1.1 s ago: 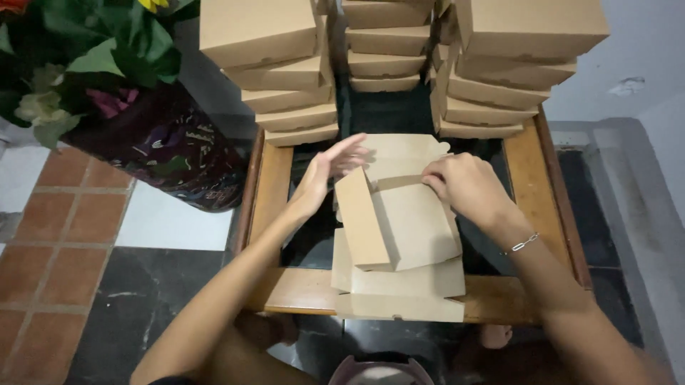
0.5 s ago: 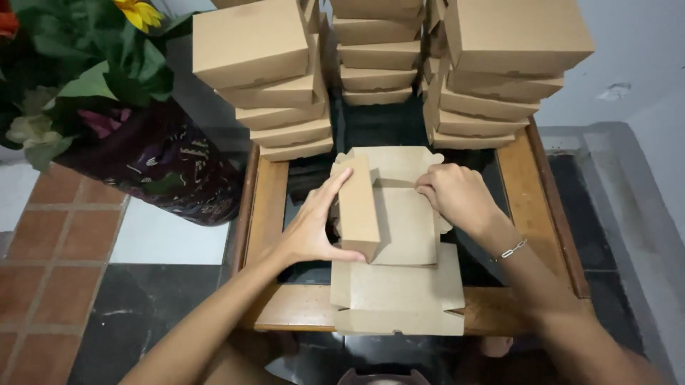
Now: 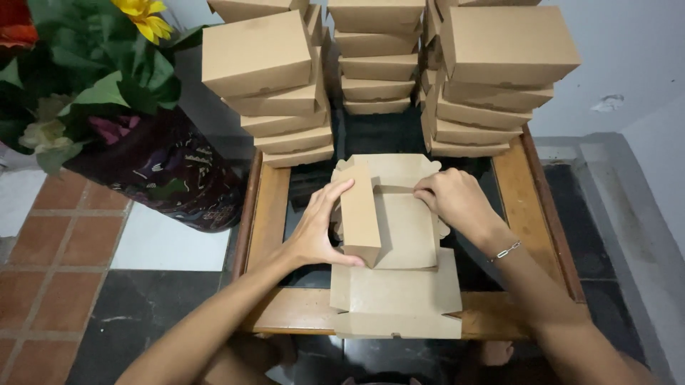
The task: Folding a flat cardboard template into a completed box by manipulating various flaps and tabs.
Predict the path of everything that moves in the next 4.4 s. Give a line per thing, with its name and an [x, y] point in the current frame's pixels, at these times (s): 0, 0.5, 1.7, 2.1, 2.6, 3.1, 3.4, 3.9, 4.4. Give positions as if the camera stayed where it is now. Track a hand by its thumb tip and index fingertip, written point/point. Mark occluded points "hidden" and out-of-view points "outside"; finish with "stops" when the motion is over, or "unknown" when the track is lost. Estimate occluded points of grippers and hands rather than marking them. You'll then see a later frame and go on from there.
brown cardboard box being folded: [391, 219] [393, 219] [394, 215] [396, 216] [404, 232] [406, 251] [406, 250] [406, 248] [403, 218]
left hand: [364, 268]/[352, 178] [366, 268]/[354, 181] [343, 221]/[336, 164] [338, 232]/[325, 167] [365, 270]/[355, 188] [397, 304]/[395, 224] [396, 293]/[395, 231] [400, 298]/[395, 233] [391, 236]/[362, 187]
right hand: [419, 190]/[420, 196] [420, 188]/[420, 191] [479, 277]/[452, 170] [483, 276]/[467, 172] [457, 318]/[445, 182] [419, 320]/[416, 206] [421, 315]/[418, 205] [413, 307]/[417, 205] [418, 254]/[456, 185]

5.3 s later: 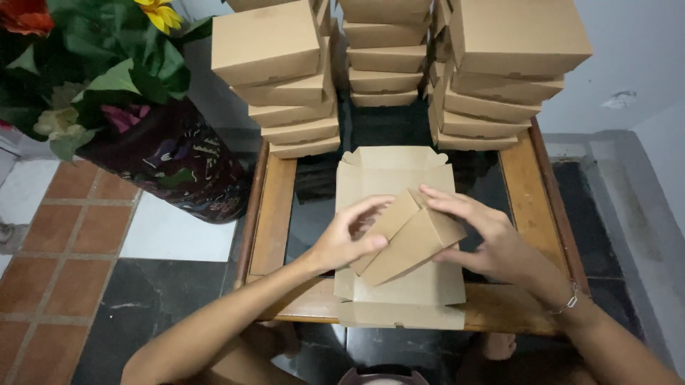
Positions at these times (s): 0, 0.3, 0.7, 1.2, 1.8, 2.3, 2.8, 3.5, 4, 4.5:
brown cardboard box being folded: [409, 237] [409, 240] [416, 246] [419, 247] [406, 263] [419, 210] [402, 207] [400, 212] [397, 213] [402, 211]
left hand: [391, 237]/[399, 194] [409, 241]/[416, 180] [411, 239]/[417, 187] [404, 236]/[421, 189] [408, 227]/[433, 223] [403, 243]/[388, 184] [374, 271]/[391, 196] [385, 257]/[386, 189] [389, 256]/[384, 182] [381, 253]/[384, 193]
right hand: [426, 259]/[429, 198] [432, 244]/[423, 205] [428, 234]/[433, 220] [429, 233]/[430, 224] [435, 297]/[415, 198] [435, 230]/[454, 160] [441, 248]/[432, 199] [388, 248]/[381, 203] [384, 250]/[368, 205] [423, 252]/[421, 188]

